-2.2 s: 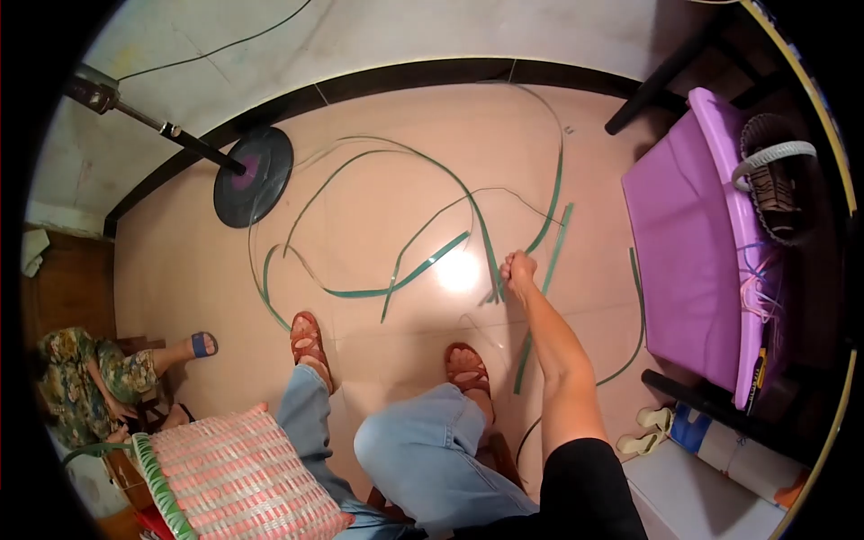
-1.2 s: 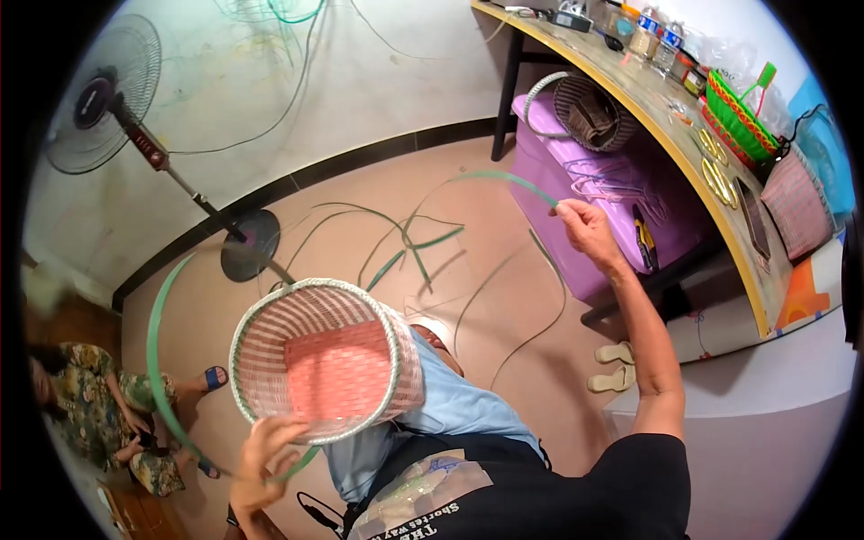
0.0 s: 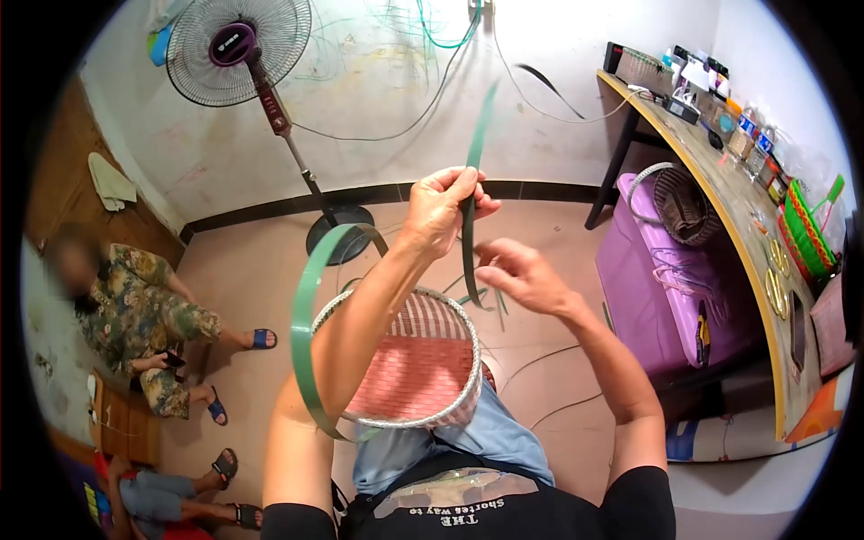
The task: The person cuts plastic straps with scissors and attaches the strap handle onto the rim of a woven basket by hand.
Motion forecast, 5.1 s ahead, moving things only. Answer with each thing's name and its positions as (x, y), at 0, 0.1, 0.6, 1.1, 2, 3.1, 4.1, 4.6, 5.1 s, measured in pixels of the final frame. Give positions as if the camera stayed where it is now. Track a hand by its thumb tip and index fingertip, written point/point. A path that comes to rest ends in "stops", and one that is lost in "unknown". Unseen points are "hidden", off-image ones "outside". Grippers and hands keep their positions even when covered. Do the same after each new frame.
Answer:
pink and white woven basket with green handle: (400, 359) (399, 359) (400, 362) (399, 360) (397, 361) (398, 360) (447, 371) (450, 374) (415, 358)
long green plastic strap: (468, 223) (467, 213) (473, 234) (514, 225) (478, 298) (506, 344) (502, 364) (528, 378) (497, 382)
gold-handled scissors: (778, 296) (778, 296) (778, 296) (778, 296) (778, 296) (778, 296) (773, 291) (771, 288) (619, 268)
left hand: (472, 169)/(483, 178) (468, 165)/(479, 169) (472, 210)/(483, 210) (502, 249)/(508, 250) (458, 190)/(481, 201) (464, 218)/(478, 229) (512, 230)/(513, 257) (530, 255)/(534, 270) (528, 272)/(533, 284)
right hand: (488, 267)/(485, 256) (467, 270)/(470, 272) (480, 263)/(479, 274) (512, 221)/(500, 225) (569, 397)/(565, 401) (501, 331)/(495, 338) (773, 267)/(775, 261) (774, 292)/(777, 292) (617, 295)/(621, 291)

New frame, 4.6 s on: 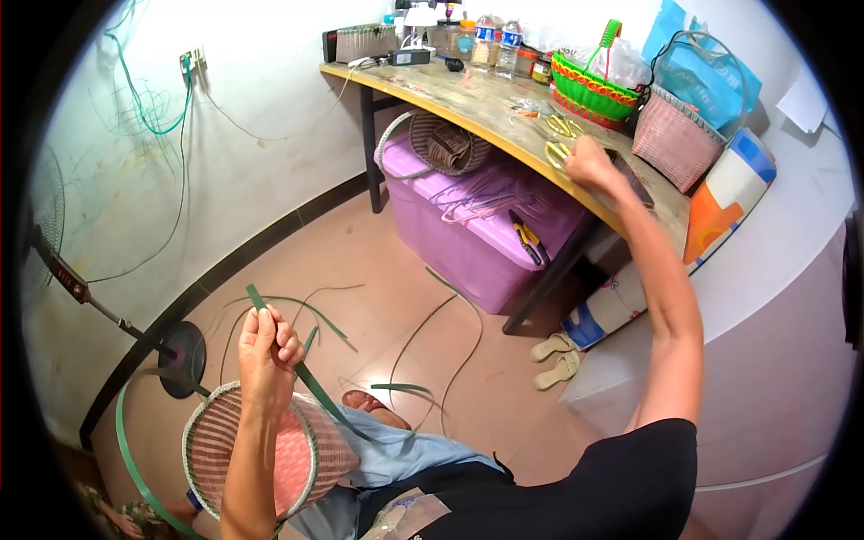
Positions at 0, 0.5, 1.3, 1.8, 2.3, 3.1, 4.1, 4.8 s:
pink and white woven basket with green handle: (270, 452) (244, 453) (237, 454) (242, 454) (249, 452) (246, 451) (238, 462) (235, 473)
long green plastic strap: (337, 412) (318, 431) (320, 442) (333, 450) (347, 432) (361, 463) (348, 440) (292, 358)
gold-handled scissors: (564, 159) (347, 258) (294, 335) (310, 339) (313, 327) (305, 335) (482, 142) (542, 157)
left hand: (262, 308)/(275, 318) (275, 321)/(288, 328) (280, 323)/(290, 316) (290, 326)/(296, 328) (286, 324)/(299, 337) (278, 325)/(298, 343) (271, 328)/(294, 344) (199, 397)/(209, 392)
right hand: (569, 161)/(573, 158) (376, 281)/(380, 273) (304, 345)/(332, 353) (325, 353)/(335, 349) (321, 349)/(333, 346) (318, 351)/(325, 339) (477, 133)/(499, 137) (470, 133)/(476, 135)

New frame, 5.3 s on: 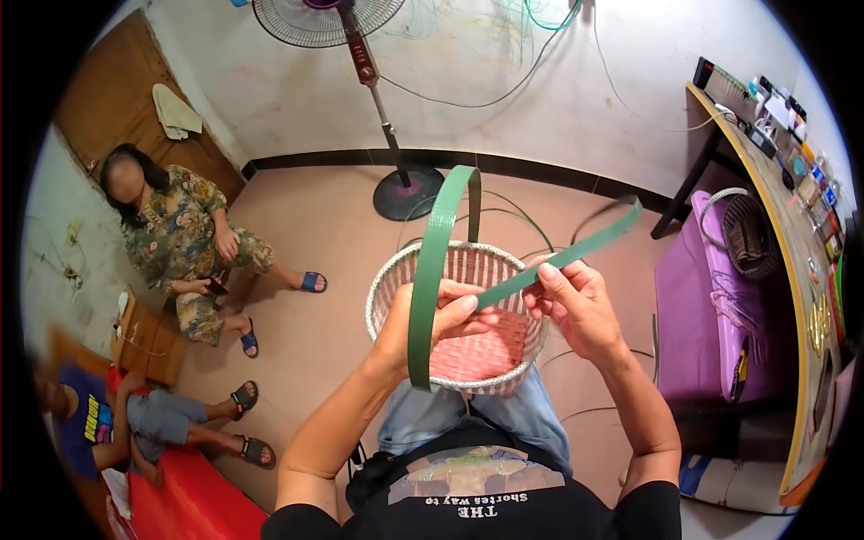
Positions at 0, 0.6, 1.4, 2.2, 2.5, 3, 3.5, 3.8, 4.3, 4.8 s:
pink and white woven basket with green handle: (456, 319) (448, 330) (453, 319) (450, 308) (427, 317) (407, 332) (408, 334) (410, 332) stops
long green plastic strap: (621, 223) (555, 155) (533, 139) (439, 174) (510, 165) (422, 145) (438, 122) (447, 125) (456, 141) (496, 260)
left hand: (475, 301)/(486, 294) (474, 345)/(480, 346) (425, 392)/(430, 372) (424, 381)/(432, 365) (427, 373)/(437, 361) (422, 372)/(427, 368) (423, 374)/(426, 368) (425, 369)/(428, 363) (423, 366)/(424, 358) (424, 371)/(429, 363)
right hand: (549, 268)/(529, 268) (523, 265)/(507, 276) (455, 339)/(455, 332) (449, 370)/(425, 348) (459, 356)/(436, 353) (451, 362)/(432, 358) (455, 365)/(436, 364) (452, 365)/(437, 366) (454, 368)/(433, 364) (457, 366)/(444, 366)

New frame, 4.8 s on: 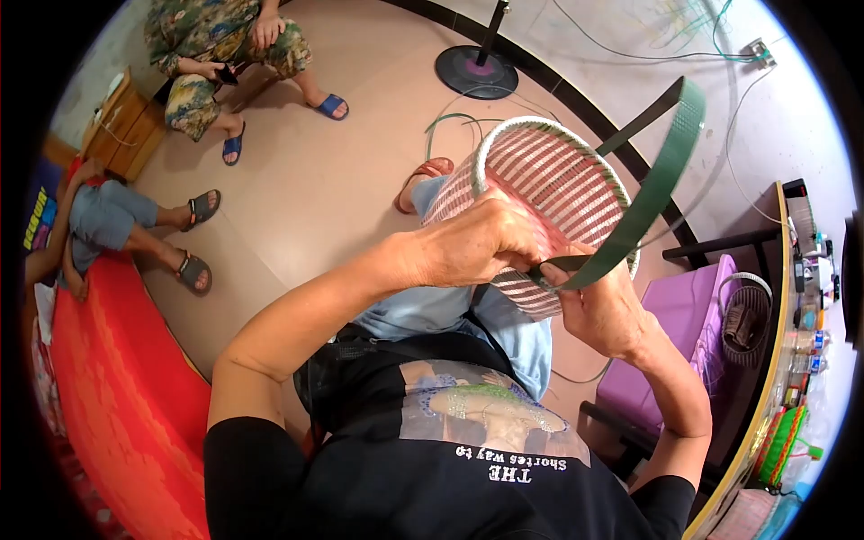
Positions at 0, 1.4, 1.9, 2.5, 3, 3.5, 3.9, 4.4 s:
pink and white woven basket with green handle: (537, 213) (591, 230) (652, 265) (611, 262) (583, 265) (564, 274) (588, 218) (648, 218)
long green plastic strap: (682, 209) (676, 25) (778, 127) (741, 160) (739, 157) (772, 162) (802, 133) (725, 166)
left hand: (519, 267)/(537, 261) (574, 293)/(582, 283) (635, 271)/(636, 262) (613, 312)/(597, 321) (724, 216)/(687, 174) (684, 57)/(683, 47) (722, 9)/(715, 7) (734, 165)/(710, 178)
right hand: (562, 281)/(551, 274) (653, 275)/(630, 248) (731, 239)/(721, 222) (723, 160)/(735, 113) (716, 147)/(731, 142) (787, 188)/(758, 174) (821, 161)/(798, 147) (728, 55)/(721, 60)

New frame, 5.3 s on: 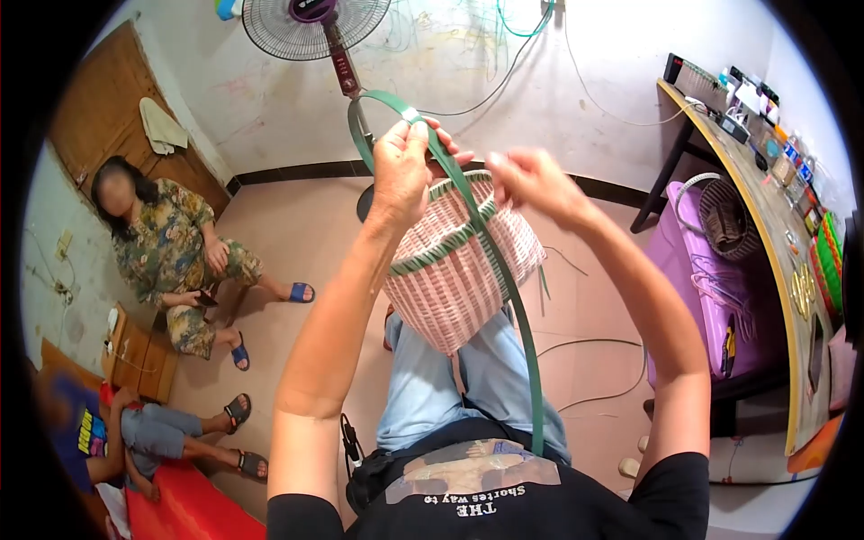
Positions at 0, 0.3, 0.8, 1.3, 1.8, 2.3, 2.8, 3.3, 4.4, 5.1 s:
pink and white woven basket with green handle: (462, 263) (467, 245) (468, 255) (473, 279) (492, 281) (509, 285) (488, 281) (463, 281) (491, 280) (509, 285)
long green plastic strap: (452, 169) (437, 160) (423, 174) (446, 200) (466, 208) (470, 201) (470, 193) (464, 162) (469, 204) (455, 205)
left hand: (425, 121)/(441, 126) (410, 105)/(422, 108) (399, 108)/(411, 112) (427, 136)/(440, 143) (456, 144)/(470, 152) (498, 209)/(497, 194) (512, 292)/(512, 275) (506, 295)/(500, 283) (503, 273)/(492, 271) (468, 255)/(461, 261)
right hand: (485, 162)/(490, 179) (468, 242)/(459, 229) (471, 262)/(463, 274) (478, 295)/(469, 301) (491, 298)/(476, 307) (499, 302)/(485, 311) (512, 302)/(496, 304) (508, 307)/(496, 315) (505, 303)/(492, 315) (711, 328)/(711, 323)

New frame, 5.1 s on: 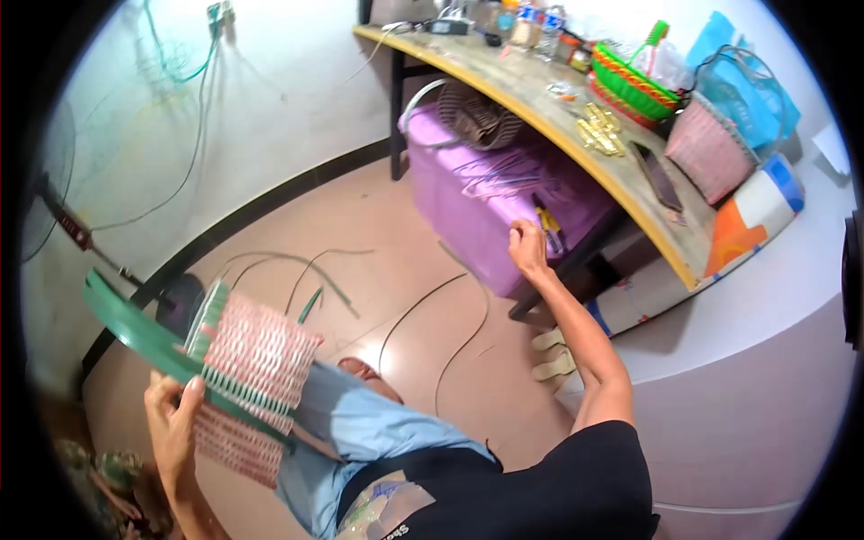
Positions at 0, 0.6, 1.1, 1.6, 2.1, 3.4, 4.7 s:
pink and white woven basket with green handle: (250, 378) (222, 401) (211, 423) (193, 426) (194, 423) (225, 411) (199, 377)
long green plastic strap: (155, 351) (144, 364) (138, 375) (131, 365) (126, 366) (268, 318) (213, 325)
gold-handled scissors: (598, 136) (607, 132) (548, 124) (214, 400) (205, 408) (379, 296) (228, 357)
left hand: (195, 387)/(198, 392) (184, 392)/(190, 397) (171, 401)/(184, 402) (179, 405)/(193, 401) (176, 397)/(191, 397) (254, 336)/(253, 360) (206, 342)/(219, 350)
right hand: (510, 231)/(507, 226) (614, 138)/(620, 137) (543, 126)/(543, 133) (247, 423)/(261, 398) (228, 438)/(228, 413) (343, 327)/(370, 311) (231, 364)/(254, 389)

